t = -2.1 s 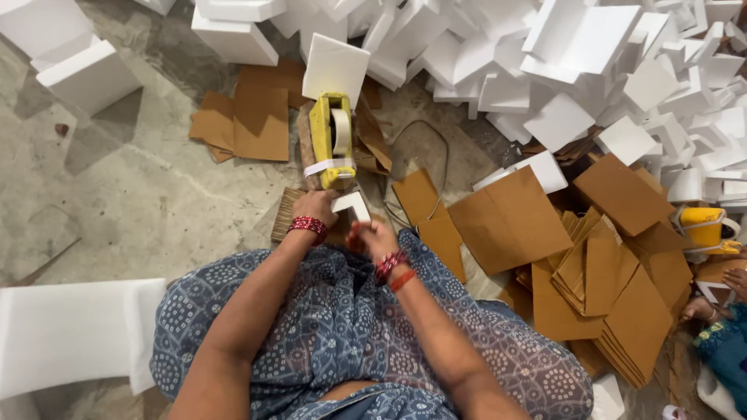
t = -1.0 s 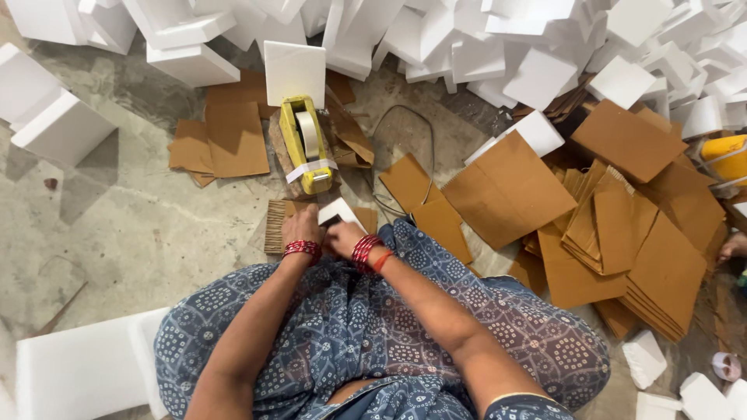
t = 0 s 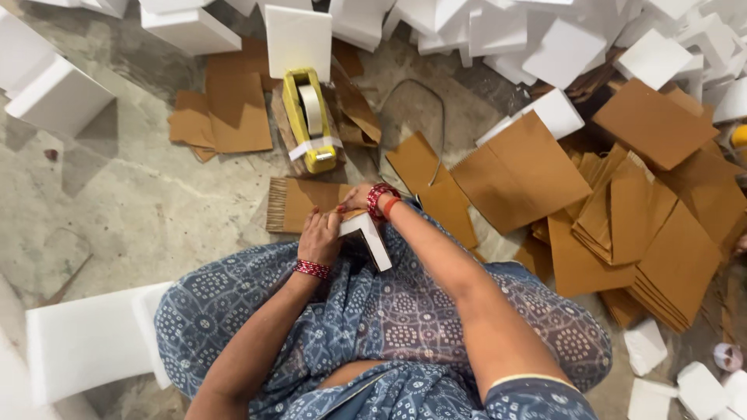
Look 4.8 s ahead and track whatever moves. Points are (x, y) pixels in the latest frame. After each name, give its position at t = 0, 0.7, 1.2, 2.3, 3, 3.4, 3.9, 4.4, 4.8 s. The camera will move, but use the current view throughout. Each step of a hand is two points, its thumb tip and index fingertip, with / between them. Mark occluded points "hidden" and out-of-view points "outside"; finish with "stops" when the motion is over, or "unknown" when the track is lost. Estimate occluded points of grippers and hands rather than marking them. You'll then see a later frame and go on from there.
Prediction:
white foam corner with cardboard lining: (364, 237) (361, 240) (361, 235) (358, 208) hidden hidden hidden hidden hidden
white foam corner piece: (564, 51) (564, 51) (564, 51) (564, 51) (564, 51) (564, 51) (564, 32) (564, 11) (463, 141)
brown cardboard strip: hidden hidden hidden hidden (336, 219) (336, 219) (336, 219) (335, 221) (324, 209)
large white foam corner piece: outside outside outside outside outside outside (577, 1) outside (548, 15)
left hand: (340, 230)/(339, 217) (362, 250)/(365, 241) (362, 247)/(364, 239) (336, 218)/(330, 211) (307, 216)/(295, 210) (310, 218)/(288, 198) (315, 219)/(292, 197) (304, 215)/(279, 194) (280, 211)/(264, 201)
right hand: (340, 209)/(346, 205) (367, 215)/(377, 195) (373, 223)/(381, 191) (387, 222)/(399, 178) (636, 35)/(652, 15) (556, 54)/(555, 22) (576, 62)/(585, 36) (598, 23)/(604, 34) (487, 111)/(490, 106)

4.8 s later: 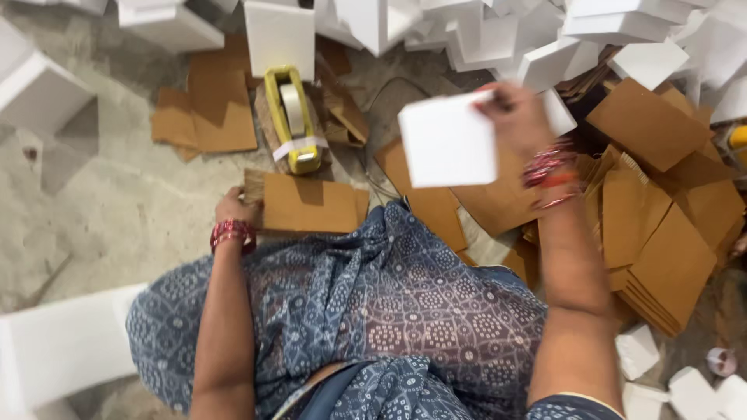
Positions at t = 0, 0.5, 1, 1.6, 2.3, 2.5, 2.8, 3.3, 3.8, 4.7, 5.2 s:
white foam corner piece: (449, 140) (354, 202) (314, 200) (317, 202) (315, 200) (311, 196) (313, 201) (307, 204) (318, 208) (327, 217) (326, 218)
brown cardboard strip: (309, 204) (299, 206) (289, 209) (288, 211) (292, 203) (285, 196) hidden hidden hidden hidden hidden
left hand: (260, 204)/(245, 193) (262, 215)/(245, 200) (261, 215)/(250, 203) (253, 211)/(247, 204) (302, 222)/(295, 196) (309, 214)/(284, 189) (300, 212)/(275, 190) (298, 217)/(276, 191) (299, 217)/(287, 185) (306, 197)/(320, 183) (305, 197)/(320, 182)
right hand: (475, 109)/(479, 105) (315, 205)/(333, 179) (313, 183)/(324, 178) (308, 189)/(323, 185) (288, 195)/(305, 199) (290, 190)/(296, 191) (338, 197)/(352, 185) (318, 207)/(338, 201) (329, 215)/(342, 208) (430, 232)/(454, 210) (421, 233)/(428, 218)

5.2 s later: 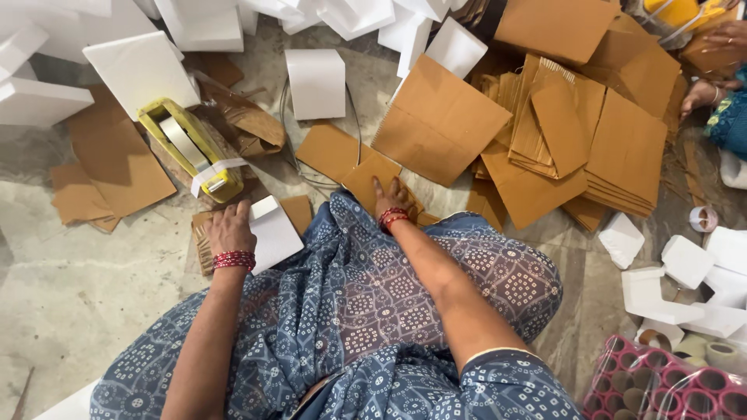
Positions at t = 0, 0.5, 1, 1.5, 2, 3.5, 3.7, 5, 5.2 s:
white foam corner piece: (271, 233) (268, 236) (247, 257) (251, 221) (263, 216) (252, 226) (244, 228) (247, 218) (244, 220)
small creased brown cardboard sheet: (376, 181) (417, 141) (279, 229) (271, 236) (266, 242) (266, 245) (258, 247) stops
left hand: (240, 223)/(248, 202) (238, 226)/(245, 208) (247, 216)/(245, 204) (243, 194)/(253, 201) (244, 216)/(244, 215) (232, 243)/(228, 242) (188, 258)/(190, 257) (235, 236)/(231, 214) (230, 235)/(232, 212)
right hand: (380, 203)/(380, 186) (418, 139)/(421, 136) (296, 233)/(290, 220) (282, 235)/(285, 223) (262, 223)/(268, 207) (261, 207)/(257, 206) (262, 207)/(256, 206) (239, 188)/(252, 189) (278, 223)/(284, 221)

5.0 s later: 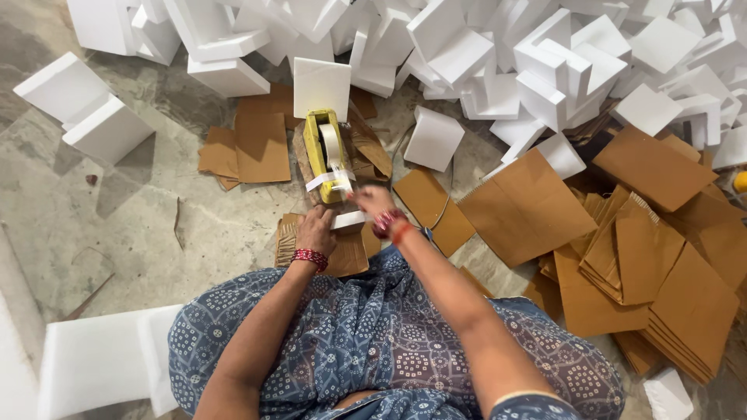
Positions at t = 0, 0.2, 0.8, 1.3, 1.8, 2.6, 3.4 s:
right hand: (348, 196)/(354, 201) (366, 237)/(368, 238) (357, 229)/(363, 222) (337, 192)/(339, 199) (334, 191)/(347, 204) (339, 223)/(344, 212) (361, 229)/(363, 216)

